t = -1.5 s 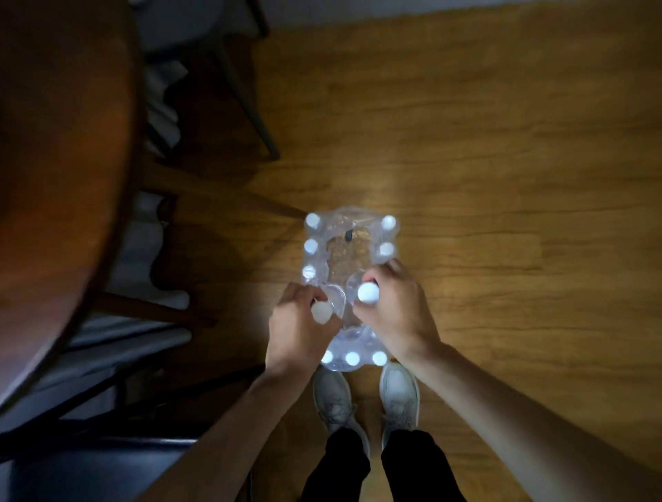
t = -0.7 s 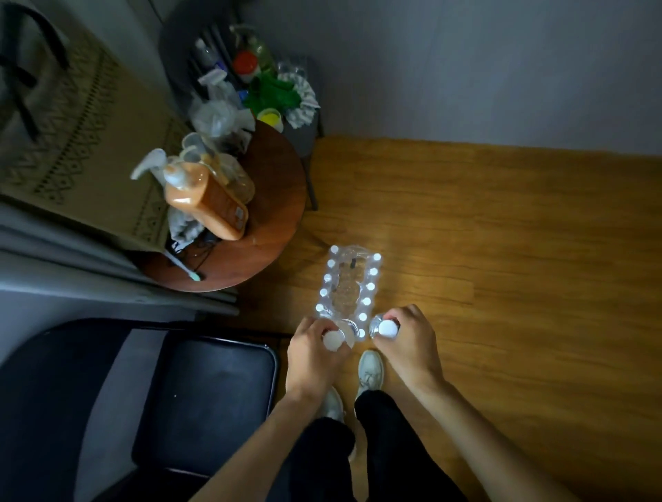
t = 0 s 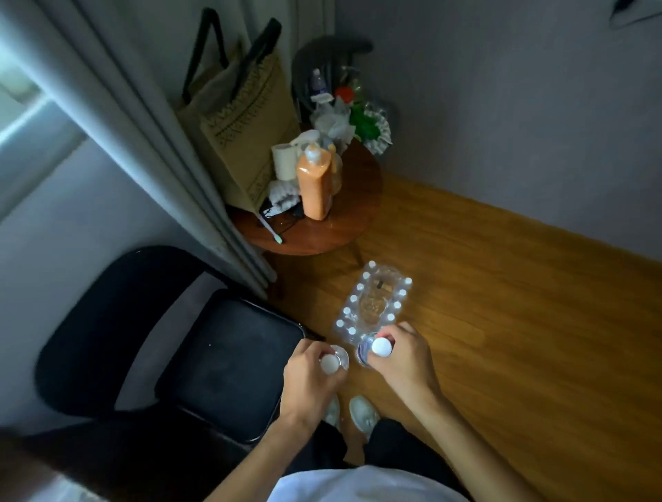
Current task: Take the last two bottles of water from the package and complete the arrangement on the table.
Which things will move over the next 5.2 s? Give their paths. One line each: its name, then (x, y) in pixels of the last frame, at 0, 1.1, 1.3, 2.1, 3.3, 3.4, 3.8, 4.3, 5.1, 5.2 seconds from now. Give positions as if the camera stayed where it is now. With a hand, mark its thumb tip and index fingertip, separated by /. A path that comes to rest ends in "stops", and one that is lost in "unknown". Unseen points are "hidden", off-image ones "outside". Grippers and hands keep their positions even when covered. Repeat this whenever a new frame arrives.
clear water bottle with blue label: (334, 360) outside outside outside hidden hidden hidden hidden outside outside
clear water bottle with blue label: (371, 349) outside outside outside hidden hidden hidden hidden outside outside
left hand: (344, 365)/(337, 359) outside outside unknown
right hand: (370, 354)/(376, 340) outside outside outside unknown

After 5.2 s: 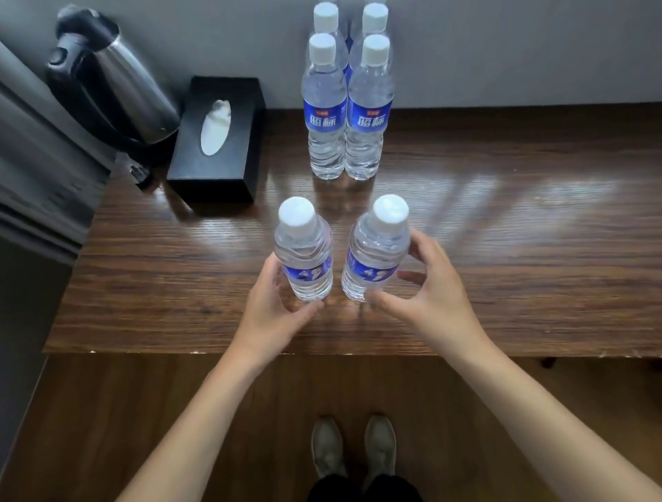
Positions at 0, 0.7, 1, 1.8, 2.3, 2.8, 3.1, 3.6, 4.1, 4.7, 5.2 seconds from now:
clear water bottle with blue label: (304, 256) (304, 248) (306, 246) (308, 247) (307, 248) (310, 247) (309, 246) (309, 243) (312, 244) (312, 243) (318, 217)
clear water bottle with blue label: (375, 253) (371, 248) (367, 250) (368, 248) (367, 249) (370, 245) (371, 244) (372, 244) (374, 244) (374, 243) (376, 216)
left hand: (330, 304)/(305, 253) (329, 292)/(312, 264) (342, 287)/(306, 260) (338, 292)/(301, 261) (325, 297)/(309, 260) (336, 294)/(302, 264) (338, 291)/(298, 261) (343, 286)/(294, 261) (338, 293)/(299, 263) (339, 295)/(303, 267) (343, 269)/(311, 240)
right hand: (361, 292)/(387, 227) (349, 288)/(374, 256) (336, 289)/(378, 264) (340, 294)/(373, 262) (351, 297)/(364, 256) (336, 297)/(374, 260) (347, 295)/(368, 258) (339, 290)/(379, 263) (354, 297)/(384, 266) (347, 294)/(382, 266) (350, 266)/(384, 238)

